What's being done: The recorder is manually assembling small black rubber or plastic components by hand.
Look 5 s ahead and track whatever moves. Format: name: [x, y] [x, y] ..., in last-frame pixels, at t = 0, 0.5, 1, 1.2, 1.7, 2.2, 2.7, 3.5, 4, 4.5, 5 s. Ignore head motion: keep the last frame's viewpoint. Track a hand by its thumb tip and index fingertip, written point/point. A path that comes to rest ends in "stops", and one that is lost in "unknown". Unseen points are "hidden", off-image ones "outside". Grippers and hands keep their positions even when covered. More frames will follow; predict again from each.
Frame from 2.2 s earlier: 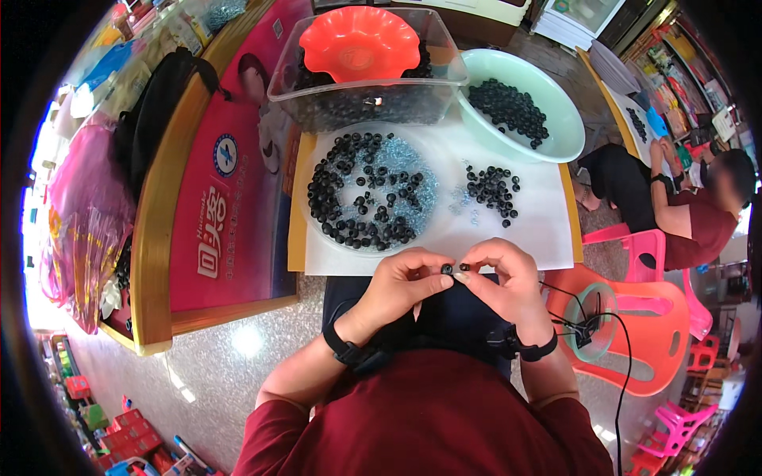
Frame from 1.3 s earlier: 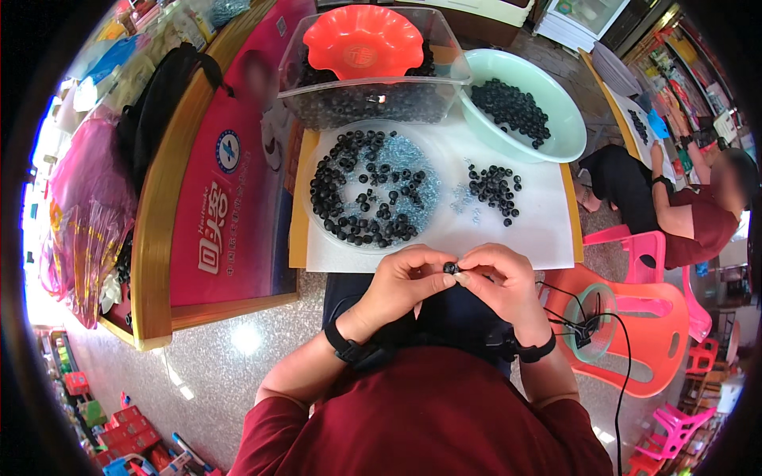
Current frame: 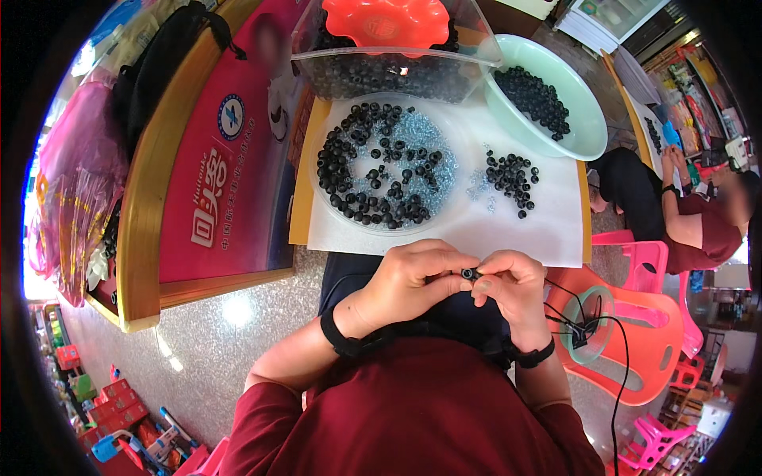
black plastic cap: [467, 274] [469, 275] [464, 266] [465, 267] [467, 275] [469, 278] [528, 185] hidden hidden hidden hidden
black plastic cap: hidden hidden hidden hidden hidden hidden hidden hidden [531, 167] [465, 259] [455, 251]
left hand: [465, 280]/[476, 259] [468, 286]/[479, 262] [459, 278]/[470, 259] [460, 278]/[469, 256] [462, 286]/[472, 262] [466, 291]/[477, 269] [462, 274]/[469, 233] [456, 260]/[461, 248] [453, 258]/[457, 248] [455, 254]/[456, 273] [452, 257]/[459, 250]
right hand: [477, 281]/[480, 272] [484, 279]/[486, 274] [479, 274]/[476, 265] [476, 275]/[477, 262] [482, 275]/[479, 265] [485, 277]/[462, 276] [532, 192]/[525, 175] [539, 181]/[538, 166] [536, 176]/[534, 160] [476, 269]/[462, 252] [505, 195]/[499, 186]

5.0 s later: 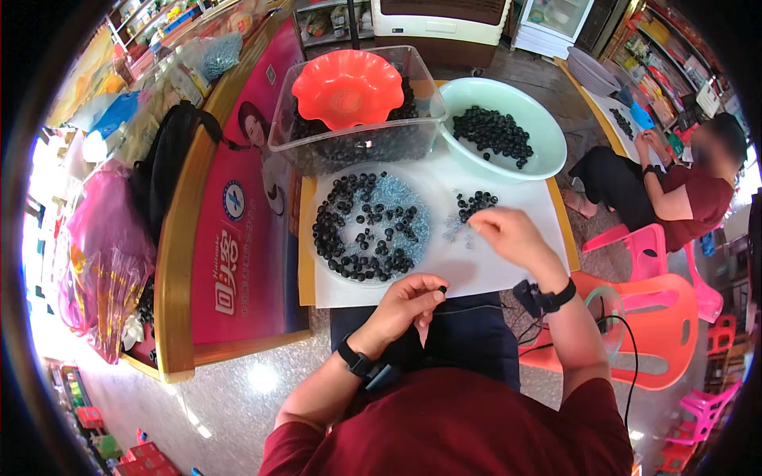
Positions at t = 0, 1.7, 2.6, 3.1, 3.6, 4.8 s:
left hand: [439, 295]/[445, 288] [460, 259]/[455, 259] [466, 262]/[463, 262] [459, 256]/[456, 261] [465, 263]/[461, 264] [453, 253]/[462, 271]
right hand: [477, 231]/[470, 224] [476, 265]/[478, 258] [474, 256]/[478, 267] [475, 249]/[476, 253] [471, 260]/[473, 267] [472, 264]/[471, 256]

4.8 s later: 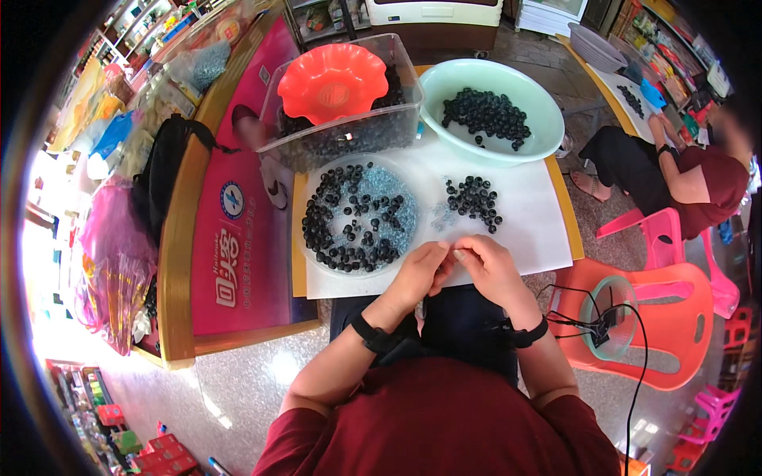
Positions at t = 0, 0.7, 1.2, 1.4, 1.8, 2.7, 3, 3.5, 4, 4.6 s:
black plastic cap: hidden hidden [428, 259] [429, 264] [432, 279] [441, 290] [443, 283] [446, 271] [442, 274] [438, 275]
small black plug: hidden hidden hidden hidden hidden hidden hidden hidden [475, 226] [456, 262]
left hand: [442, 241]/[453, 259] [421, 254]/[444, 253] [420, 256]/[435, 255] [420, 262]/[435, 258] [428, 285]/[439, 269] [440, 295]/[443, 287] [442, 289]/[450, 283] [444, 278]/[449, 267] [441, 282]/[445, 269] [438, 287]/[443, 270]
right hand: [462, 252]/[461, 244] [436, 280]/[440, 268] [453, 300]/[451, 295] [442, 323]/[446, 319] [412, 323]/[415, 327] [448, 287]/[444, 281] [455, 285]/[441, 273] [481, 219]/[478, 215] [477, 232]/[479, 225] [457, 267]/[453, 254]

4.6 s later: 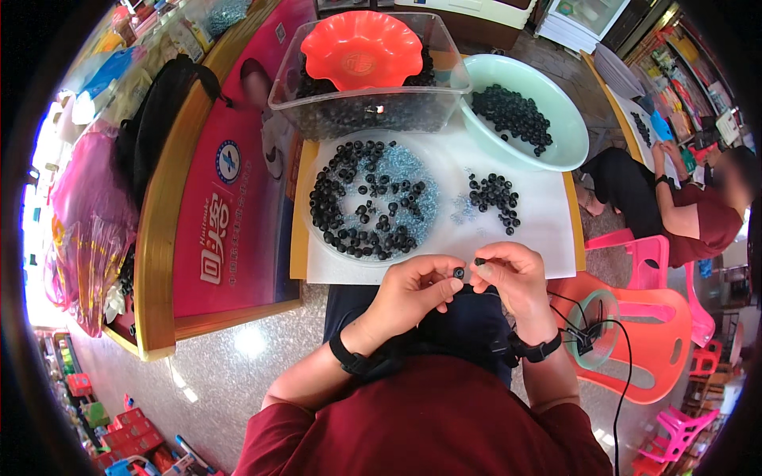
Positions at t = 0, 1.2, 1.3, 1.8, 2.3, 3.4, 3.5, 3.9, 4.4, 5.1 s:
black plastic cap: [458, 273] [457, 269] [457, 270] [454, 268] [458, 275] [463, 281] [462, 281] [468, 294] [484, 242] hidden
small black plug: [480, 262] [466, 280] [466, 280] [463, 279] [467, 277] [473, 282] [472, 282] hidden hidden hidden
left hand: [458, 285]/[463, 267] [456, 280]/[463, 260] [458, 280]/[462, 260] [453, 279]/[457, 258] [458, 287]/[459, 268] [462, 294]/[464, 273] [462, 294]/[465, 273] [462, 301]/[470, 279] [457, 286]/[464, 263] [454, 279]/[455, 266]
right hand: [481, 267]/[478, 253] [475, 281]/[477, 272] [473, 283]/[473, 275] [467, 286]/[468, 268] [477, 276]/[478, 267] [474, 288]/[473, 275] [473, 288]/[473, 275] [479, 297]/[466, 285] [486, 250]/[479, 238] [526, 197]/[524, 189]

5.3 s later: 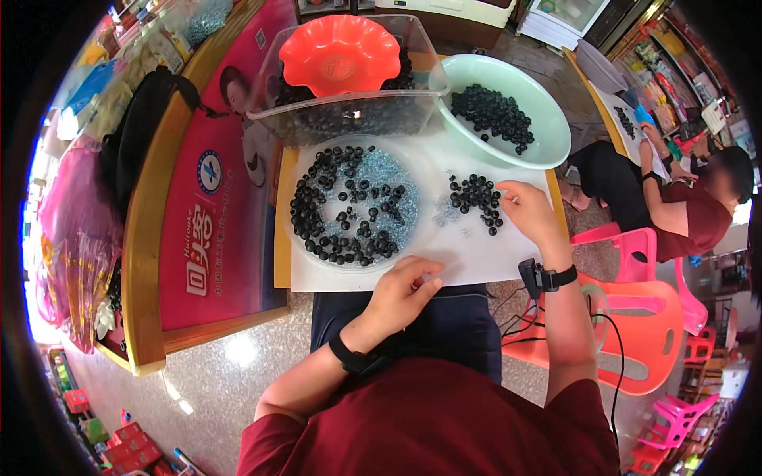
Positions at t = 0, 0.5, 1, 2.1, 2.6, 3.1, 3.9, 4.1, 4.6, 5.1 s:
black plastic cap: [498, 194] [456, 267] [436, 271] [443, 285] [442, 278] [442, 278] [442, 275] [443, 277] [447, 287] [451, 289]
small black plug: hidden hidden hidden hidden [484, 217] [473, 253] [452, 282] [452, 283] [454, 288] hidden
left hand: [439, 283]/[438, 269] [441, 279]/[449, 273] [437, 277]/[441, 267] [439, 285]/[447, 275] [439, 286]/[444, 275] [439, 287]/[444, 275] [440, 285]/[445, 267] [441, 287]/[446, 268] [445, 295]/[448, 276] [449, 296]/[456, 277]
right hand: [506, 200]/[502, 188] [469, 269]/[466, 255] [471, 237]/[475, 229] [454, 285]/[449, 275] [489, 221]/[489, 217] [473, 258]/[478, 251] [457, 287]/[458, 276] [457, 287]/[458, 278] [458, 289]/[460, 288] [467, 280]/[450, 283]

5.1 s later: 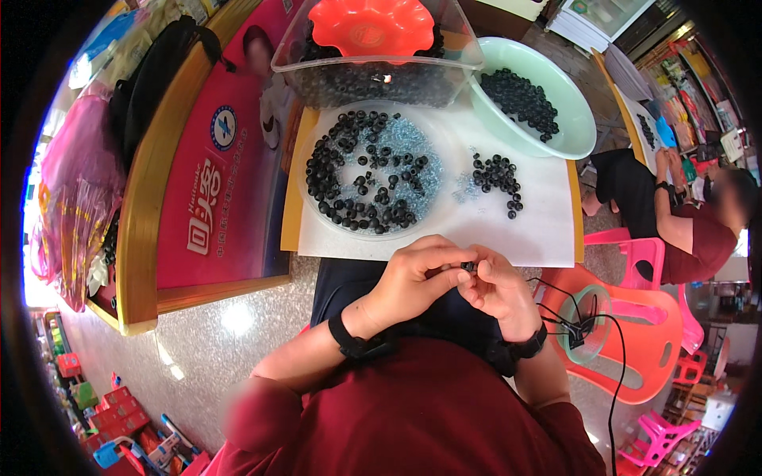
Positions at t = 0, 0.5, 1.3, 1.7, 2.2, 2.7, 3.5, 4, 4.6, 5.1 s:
black plastic cap: hidden hidden hidden [510, 168] [459, 255] [454, 251] [451, 259] [453, 251] stops
left hand: [464, 274]/[474, 254] [461, 273]/[469, 259] [451, 258]/[454, 241] [451, 258]/[454, 245] [457, 260]/[465, 255] [454, 262]/[458, 244] stops
right hand: [485, 259]/[465, 261] [476, 262]/[464, 266] [527, 170]/[523, 162] [514, 173]/[515, 172] [471, 260]/[468, 249] [487, 216]/[488, 211] [462, 261]/[463, 259] [499, 171]/[499, 170] [501, 218]/[498, 215] [496, 227]/[490, 215]

